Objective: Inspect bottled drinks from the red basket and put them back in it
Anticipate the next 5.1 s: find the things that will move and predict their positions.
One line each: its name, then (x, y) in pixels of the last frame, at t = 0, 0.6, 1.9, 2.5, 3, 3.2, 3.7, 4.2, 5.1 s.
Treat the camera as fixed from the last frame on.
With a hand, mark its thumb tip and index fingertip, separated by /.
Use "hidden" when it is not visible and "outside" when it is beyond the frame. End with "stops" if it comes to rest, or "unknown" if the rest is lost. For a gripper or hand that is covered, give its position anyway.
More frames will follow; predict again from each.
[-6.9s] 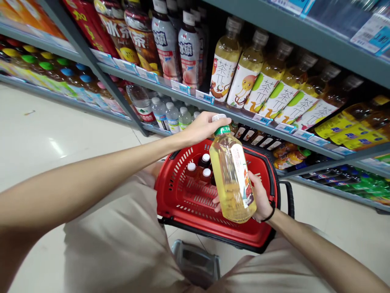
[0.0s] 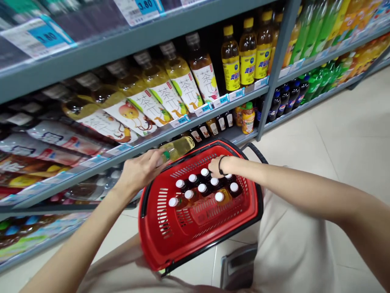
yellow tea bottle with white cap: (175, 150) (181, 190) (167, 172) (172, 168) (167, 172) (166, 174) (168, 177) (174, 184) (158, 211)
left hand: (165, 160)/(162, 153) (143, 159)/(145, 168) (121, 161)/(132, 167) (136, 173)/(146, 172) (130, 171)/(143, 173) (130, 170)/(142, 173) (124, 174)/(135, 180) (146, 189)/(149, 171) (125, 182)/(134, 174)

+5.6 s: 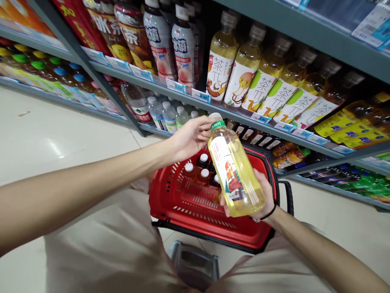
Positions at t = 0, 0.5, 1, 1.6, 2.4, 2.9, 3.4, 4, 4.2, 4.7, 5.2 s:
yellow tea bottle with white cap: (234, 169) (242, 172) (228, 164) (231, 165) (229, 154) (229, 154) (241, 153) (231, 146) (230, 150) (228, 160) (226, 160)
left hand: (217, 122)/(209, 127) (228, 117)/(222, 126) (220, 119)/(211, 127) (218, 118)/(209, 127) (217, 117)/(205, 124) (212, 123)/(208, 129) (231, 122)/(225, 127) (226, 105)/(217, 115) (226, 110)/(214, 119) (220, 122)/(209, 129) (219, 123)/(210, 130)
right hand: (253, 170)/(223, 180) (258, 169)/(226, 191) (240, 178)/(227, 175) (251, 169)/(223, 186) (251, 170)/(237, 166) (252, 167)/(241, 166) (260, 167)/(244, 170) (251, 163)/(233, 167) (248, 166)/(227, 174) (247, 172)/(229, 181) (245, 171)/(228, 180)

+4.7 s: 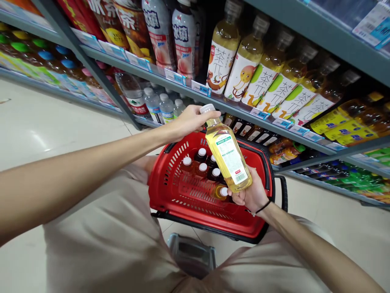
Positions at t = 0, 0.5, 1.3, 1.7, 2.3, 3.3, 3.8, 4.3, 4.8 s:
yellow tea bottle with white cap: (227, 153) (225, 153) (225, 154) (225, 155) (225, 155) (227, 143) (230, 155) (220, 187) (216, 188)
left hand: (220, 115)/(209, 122) (220, 116)/(210, 123) (219, 118)/(210, 124) (219, 118)/(211, 125) (220, 118)/(211, 125) (207, 100)/(200, 109) (230, 137)/(216, 137) (212, 192)/(212, 187) (207, 190)/(207, 187)
right hand: (244, 165)/(227, 173) (243, 164)/(226, 172) (242, 166)/(226, 174) (242, 165)/(226, 175) (242, 166)/(224, 174) (243, 167)/(250, 158) (226, 183)/(232, 157) (235, 188)/(238, 185) (241, 188)/(242, 188)

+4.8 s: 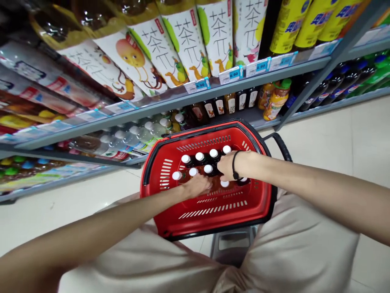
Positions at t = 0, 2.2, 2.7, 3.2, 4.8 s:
dark red tea bottle with horse label: hidden (183, 126) (183, 123) (199, 137) (164, 196)
left hand: (209, 188)/(208, 185) (186, 122)/(175, 126) (186, 114)/(172, 121) (153, 74)/(130, 108) (140, 133)/(145, 145)

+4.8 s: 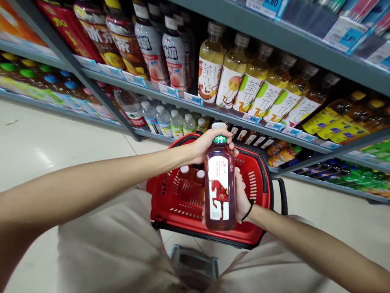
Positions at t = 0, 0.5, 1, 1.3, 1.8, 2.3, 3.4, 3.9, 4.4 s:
dark red tea bottle with horse label: (220, 181) (222, 179) (222, 163) (225, 144) (225, 143) (224, 142) (223, 148) stops
left hand: (234, 135)/(228, 142) (228, 134)/(224, 139) (223, 120)/(221, 126) (211, 110)/(217, 118) (212, 107)/(214, 114) (212, 104)/(212, 109) (212, 109)/(211, 114) (216, 114)/(216, 119) (216, 115)/(216, 119)

